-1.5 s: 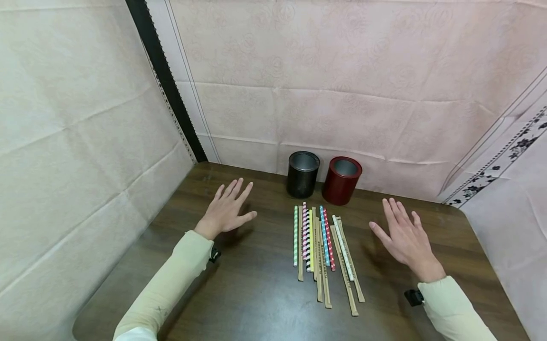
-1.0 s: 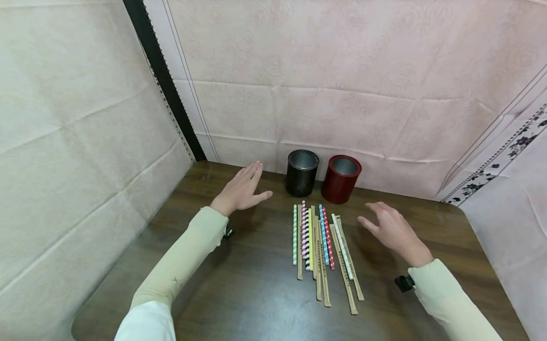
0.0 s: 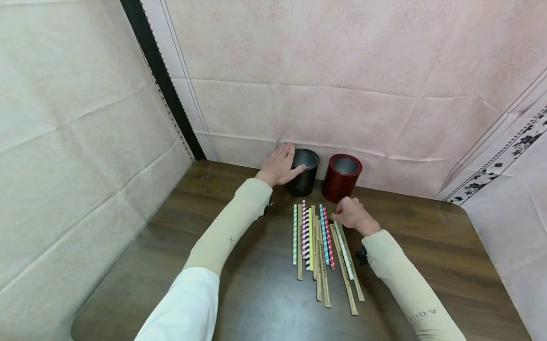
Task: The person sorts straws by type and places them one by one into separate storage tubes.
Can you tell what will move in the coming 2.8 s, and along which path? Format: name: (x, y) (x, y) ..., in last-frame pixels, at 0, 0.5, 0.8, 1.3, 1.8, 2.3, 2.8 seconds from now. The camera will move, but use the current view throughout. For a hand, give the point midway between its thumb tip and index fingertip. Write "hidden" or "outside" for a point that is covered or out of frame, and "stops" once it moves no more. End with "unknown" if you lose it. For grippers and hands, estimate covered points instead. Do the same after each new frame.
white patterned paper straw: (343, 246) (343, 247) (344, 246) (345, 244) (347, 231) (345, 207) (345, 167)
right hand: (335, 220) (333, 220) (333, 219) (333, 215) (334, 200) (334, 171) (342, 134)

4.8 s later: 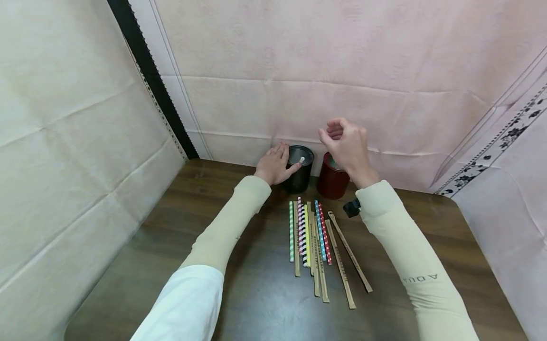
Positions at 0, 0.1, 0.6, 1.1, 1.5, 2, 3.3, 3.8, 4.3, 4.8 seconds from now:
red patterned paper straw: (325, 234) (325, 234) (325, 234) (325, 234) (325, 234) (325, 234) (324, 233) (324, 232) (328, 226) (333, 217)
right hand: (321, 128) (323, 130) (332, 152) (330, 178) (328, 198) (326, 206) (319, 209) (317, 208) (321, 203) (325, 189)

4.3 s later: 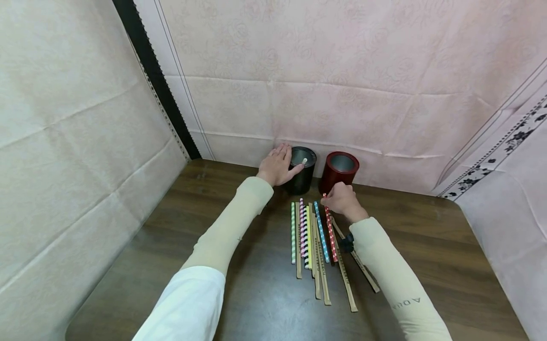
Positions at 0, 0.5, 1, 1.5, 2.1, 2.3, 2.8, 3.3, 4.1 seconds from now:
red patterned paper straw: (331, 228) (336, 219) (331, 199) (331, 173) (328, 142) (324, 133) (318, 133) (299, 160) (299, 160)
right hand: (323, 204) (328, 191) (328, 172) (334, 148) (334, 122) (331, 114) (324, 116) (318, 128) (329, 161)

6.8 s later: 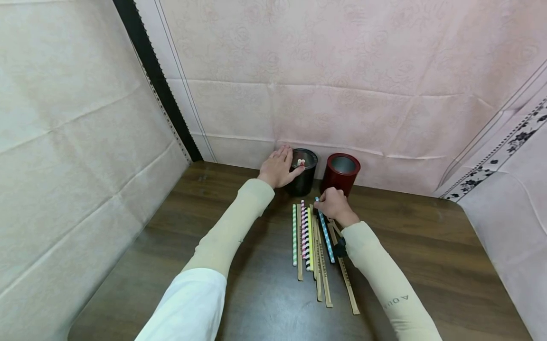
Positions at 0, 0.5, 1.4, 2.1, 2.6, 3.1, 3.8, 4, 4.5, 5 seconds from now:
blue patterned paper straw: (325, 230) (330, 219) (338, 182) (324, 143) (316, 135) (309, 144) (294, 155) stops
right hand: (318, 207) (321, 192) (332, 149) (325, 117) (319, 117) (310, 131) (314, 144) (319, 149) (321, 167) (313, 185)

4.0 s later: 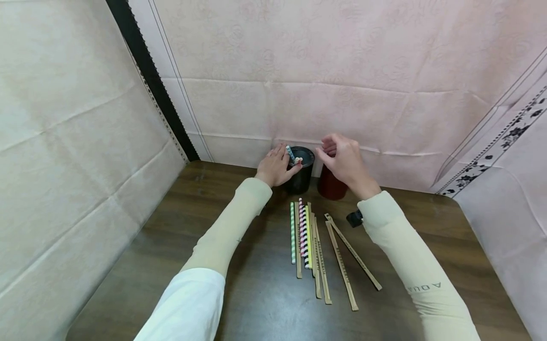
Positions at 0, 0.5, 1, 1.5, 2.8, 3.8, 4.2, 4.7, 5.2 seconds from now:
yellow paper straw: (309, 237) (309, 237) (309, 237) (309, 237) (307, 235) (314, 229) (319, 221) (324, 197) (327, 147)
right hand: (317, 147) (319, 165) (311, 183) (308, 207) (303, 215) (310, 213) (313, 203) (320, 176) (328, 130)

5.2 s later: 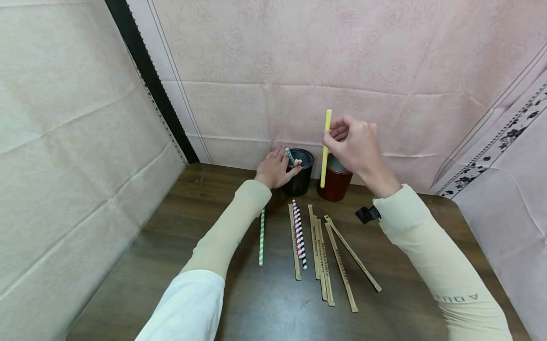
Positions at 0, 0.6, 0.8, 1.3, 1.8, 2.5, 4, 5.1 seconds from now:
yellow paper straw: (326, 149) (315, 126) (313, 129) (296, 156) stops
right hand: (327, 132) (318, 116) (313, 121) (302, 133) (301, 143) (314, 170) (297, 218) (298, 217)

